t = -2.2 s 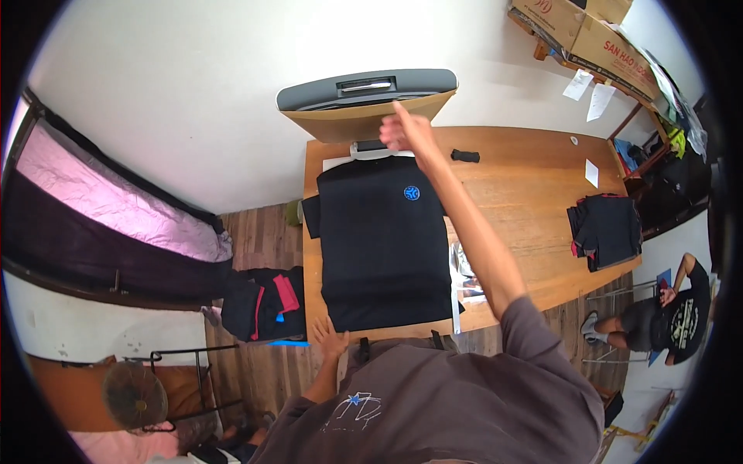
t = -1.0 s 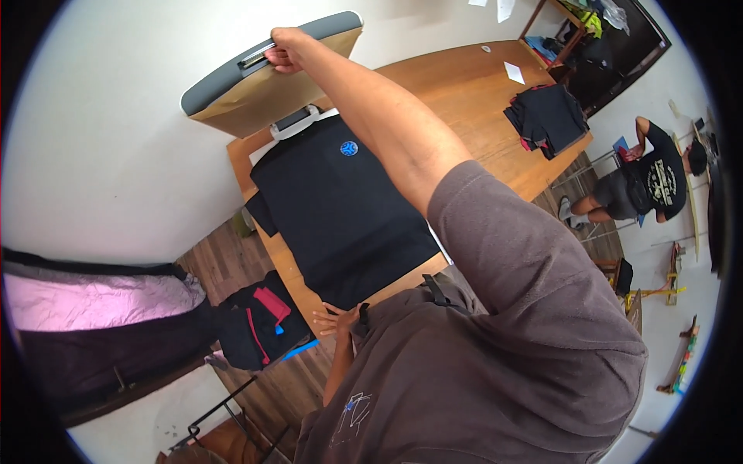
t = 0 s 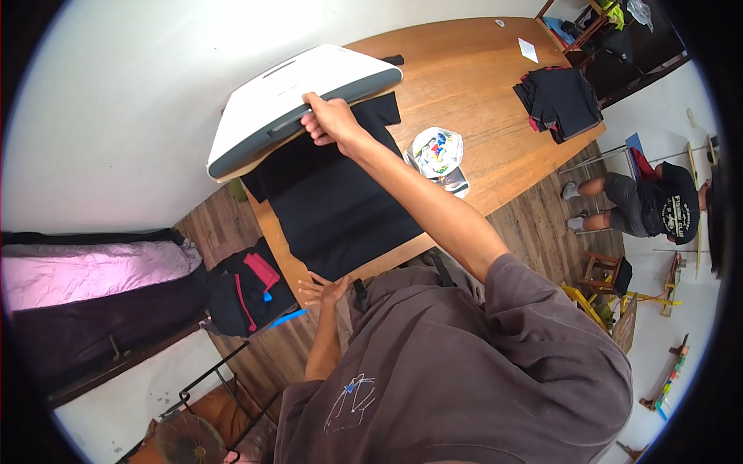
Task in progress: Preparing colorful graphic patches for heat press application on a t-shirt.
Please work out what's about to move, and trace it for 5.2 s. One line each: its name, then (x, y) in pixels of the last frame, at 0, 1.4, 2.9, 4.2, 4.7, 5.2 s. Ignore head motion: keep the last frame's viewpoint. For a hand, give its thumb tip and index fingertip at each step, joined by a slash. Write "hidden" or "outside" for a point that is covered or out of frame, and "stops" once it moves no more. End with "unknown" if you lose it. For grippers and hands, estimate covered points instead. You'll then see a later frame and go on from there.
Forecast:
white and gray heat press lid: (296, 102) (310, 130) (317, 139) stops
right hand: (299, 93)/(300, 120) (341, 173)/(342, 197) (360, 196)/(359, 213) (343, 197)/(345, 162) (441, 149)/(445, 140) (439, 146)/(438, 141)

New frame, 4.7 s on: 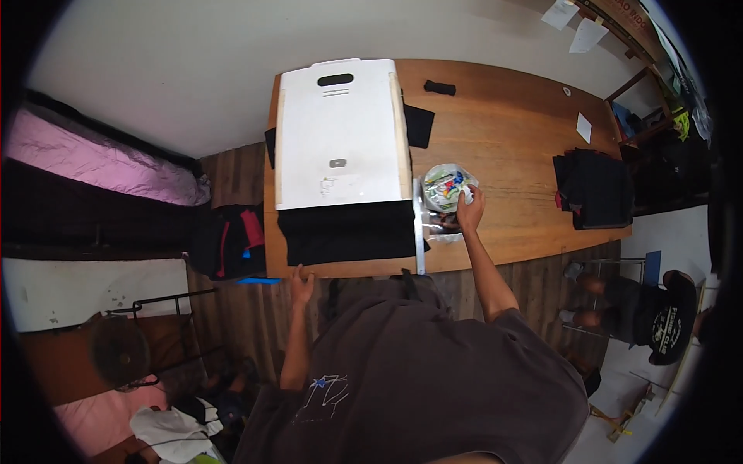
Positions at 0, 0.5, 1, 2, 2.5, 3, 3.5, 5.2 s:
colorful printed plastic bag: (448, 187) (442, 189) (453, 203) (367, 177) stops
transfer film with dark portrait print: (442, 222) (442, 222) (442, 222) (445, 207) (445, 207) (445, 208) (455, 212) (361, 211)
left hand: (310, 270)/(298, 258) (403, 227)/(395, 215) (429, 200)/(422, 193) (322, 216)/(320, 207) (327, 222)/(328, 215) (563, 410)/(613, 381) outside (330, 226)/(327, 211)
right hand: (458, 190)/(466, 184) (460, 188)/(462, 184) (477, 213)/(477, 207) (434, 223)/(430, 225) (443, 230)/(451, 229) (448, 221)/(463, 217) (462, 219)/(465, 221) (397, 201)/(391, 197)

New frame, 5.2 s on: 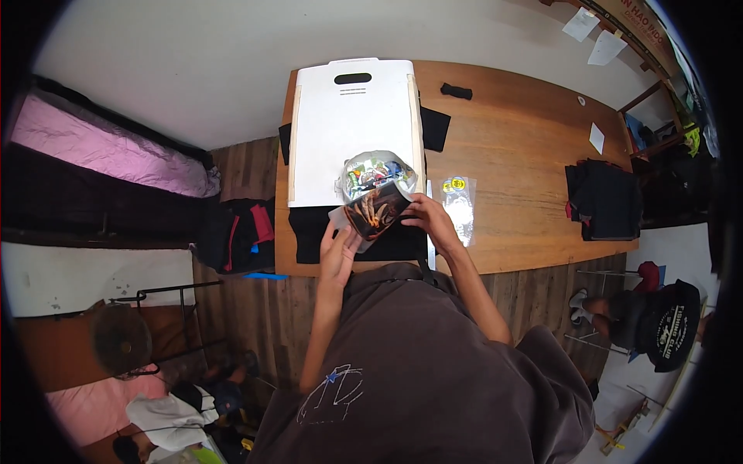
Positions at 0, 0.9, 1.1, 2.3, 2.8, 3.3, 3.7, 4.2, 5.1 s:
transfer film with dark portrait print: (374, 212) (356, 230) (361, 219) (318, 191) (316, 192) (336, 197) (355, 186) (354, 207) (333, 243)
small black thread snips: (387, 181) (387, 181) (388, 180) (393, 175) (383, 210) (396, 198) (407, 193) (384, 192) (385, 189)
left hand: (341, 226)/(338, 211) (309, 227)/(323, 221) (315, 234)/(346, 230) (326, 193)/(328, 179) (327, 191)/(345, 177) (346, 197)/(356, 186) (317, 198)/(321, 191) (290, 189)/(282, 167) (365, 200)/(369, 204)
right hand: (410, 203)/(403, 199) (380, 222)/(378, 218) (381, 211)/(379, 211) (391, 179)/(395, 173) (389, 198)/(370, 197) (376, 189)/(373, 192) (387, 185)/(385, 189) (359, 194)/(360, 199) (389, 192)/(375, 188)

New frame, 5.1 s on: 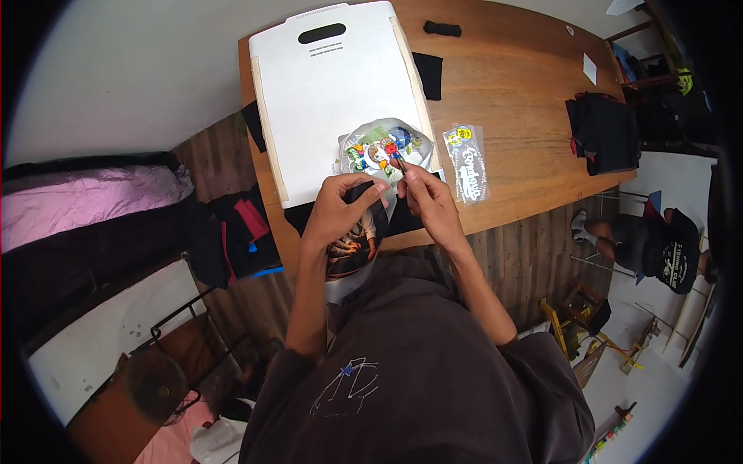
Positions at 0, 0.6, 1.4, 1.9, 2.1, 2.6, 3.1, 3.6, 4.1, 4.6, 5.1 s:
small black thread snips: (402, 168) (397, 182) (394, 182) (394, 182) (392, 182) (395, 182) (387, 183) stops
right hand: (406, 171)/(386, 165) (393, 190)/(386, 176) (391, 190)/(385, 175) (389, 187)/(384, 175) (387, 186)/(381, 175) (390, 186)/(385, 174) (384, 190)/(379, 177) stops

